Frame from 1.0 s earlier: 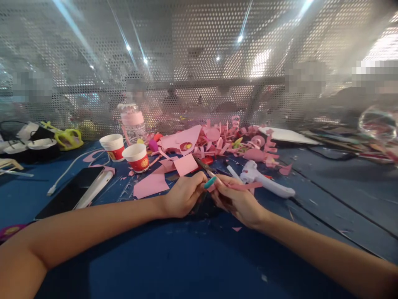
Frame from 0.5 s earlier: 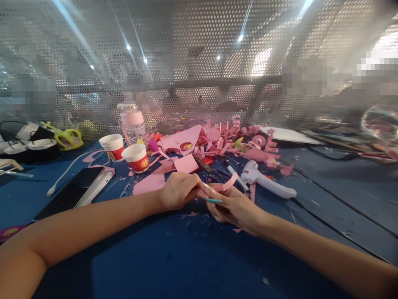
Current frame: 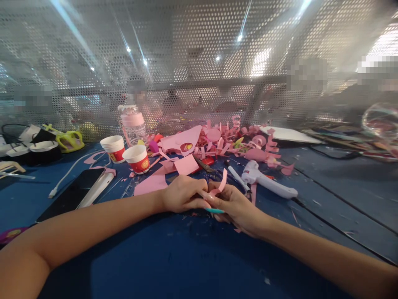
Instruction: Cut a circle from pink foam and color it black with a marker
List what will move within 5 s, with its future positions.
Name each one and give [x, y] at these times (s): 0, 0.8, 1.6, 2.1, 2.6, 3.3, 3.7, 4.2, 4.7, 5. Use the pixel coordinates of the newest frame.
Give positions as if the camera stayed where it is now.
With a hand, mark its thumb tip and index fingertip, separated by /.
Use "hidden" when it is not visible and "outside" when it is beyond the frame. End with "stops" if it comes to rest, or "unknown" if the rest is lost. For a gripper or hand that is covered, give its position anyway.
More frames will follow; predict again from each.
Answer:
pink foam strip: [221, 186] [231, 180] [233, 181] [233, 182] [232, 181] [234, 181] [235, 183] [231, 183] [218, 182] [224, 184]
left hand: [212, 209]/[203, 198] [217, 193]/[204, 193] [213, 190]/[204, 195] [212, 181]/[206, 200] [221, 198]/[205, 192] [213, 191]/[204, 195] [213, 185]/[206, 200] [214, 187]/[206, 203] [220, 193]/[209, 202] [219, 195]/[209, 200]
right hand: [202, 193]/[210, 199] [215, 178]/[218, 195] [216, 178]/[218, 198] [216, 178]/[218, 195] [217, 177]/[219, 193] [219, 177]/[218, 193] [218, 178]/[219, 196] [218, 177]/[218, 193] [211, 195]/[210, 196] [214, 190]/[217, 200]

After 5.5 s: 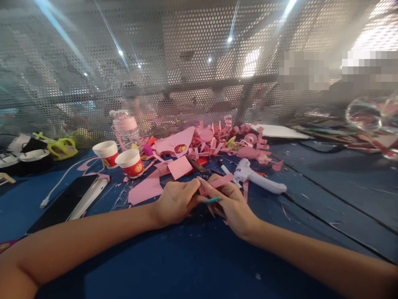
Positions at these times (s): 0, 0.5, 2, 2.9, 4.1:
pink foam strip: [216, 184] [215, 185] [200, 192] [204, 181] [204, 191]
left hand: [207, 197]/[198, 195] [205, 194]/[196, 197] [206, 208]/[198, 198] [202, 183]/[196, 194] [205, 188]/[199, 198]
right hand: [203, 181]/[209, 193] [204, 179]/[204, 195] [200, 189]/[207, 199] [202, 180]/[204, 192] [203, 179]/[206, 194]

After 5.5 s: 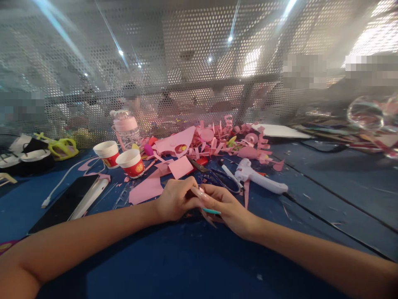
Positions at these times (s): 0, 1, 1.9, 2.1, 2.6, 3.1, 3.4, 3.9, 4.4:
left hand: [208, 202]/[194, 196] [207, 188]/[202, 198] [205, 198]/[201, 199] [200, 193]/[196, 196] [205, 185]/[203, 195] [204, 183]/[200, 196] [201, 179]/[197, 193] [199, 178]/[199, 193] [201, 180]/[202, 192]
right hand: [199, 195]/[203, 203] [203, 180]/[209, 194] [202, 185]/[204, 197] [202, 189]/[204, 203] [199, 184]/[203, 194] [201, 182]/[209, 198] [202, 180]/[203, 194] [202, 182]/[207, 198] [202, 182]/[206, 198]

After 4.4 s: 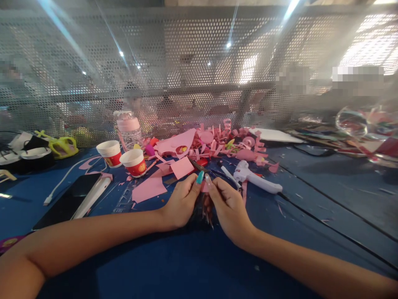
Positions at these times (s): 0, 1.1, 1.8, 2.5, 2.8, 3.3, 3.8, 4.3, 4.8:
pink foam strip: [205, 187] [205, 187] [206, 187] [209, 190] [209, 193] [209, 192] [208, 192] [210, 194] [209, 188]
left hand: [204, 179]/[204, 190] [205, 180]/[205, 192] [206, 180]/[200, 192] [210, 182]/[200, 196] [211, 185]/[200, 199] [210, 184]/[202, 197] [204, 182]/[203, 196] [214, 186]/[203, 197] [209, 183]/[201, 195]
right hand: [205, 181]/[209, 196] [208, 182]/[214, 198] [203, 190]/[206, 188] [205, 194]/[209, 196] [204, 195]/[209, 198] [208, 200]/[212, 197] [205, 196]/[210, 195] [206, 196]/[215, 199] [206, 193]/[211, 192]

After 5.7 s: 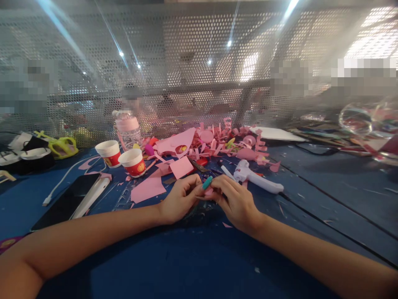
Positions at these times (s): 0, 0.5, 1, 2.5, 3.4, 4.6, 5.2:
left hand: [209, 184]/[199, 194] [201, 183]/[195, 194] [199, 184]/[195, 195] [199, 186]/[200, 194] [198, 184]/[200, 195] [199, 183]/[200, 193] [198, 188]/[200, 199]
right hand: [209, 191]/[208, 193] [205, 190]/[208, 194] [206, 183]/[206, 194] [207, 183]/[210, 201] [204, 182]/[210, 200] [204, 183]/[204, 196] [203, 186]/[208, 202]

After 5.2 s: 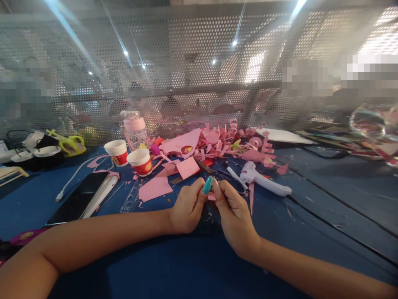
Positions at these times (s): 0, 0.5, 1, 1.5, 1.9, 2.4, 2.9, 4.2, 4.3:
pink foam strip: [211, 196] [213, 189] [210, 188] [211, 190] [210, 192] [212, 187] [205, 176] [217, 190] [217, 191]
left hand: [208, 189]/[209, 200] [208, 183]/[204, 194] [205, 180]/[206, 190] [206, 183]/[204, 194] [207, 184]/[205, 193] [215, 191]/[217, 182] [208, 179]/[209, 172] [227, 196]/[214, 198] [227, 196]/[213, 197]
right hand: [212, 187]/[217, 204] [216, 184]/[216, 197] [213, 183]/[217, 200] [211, 183]/[210, 194] [209, 185]/[213, 199] [220, 186]/[219, 196] [230, 171]/[220, 178] [215, 181]/[217, 197] [215, 179]/[219, 196]

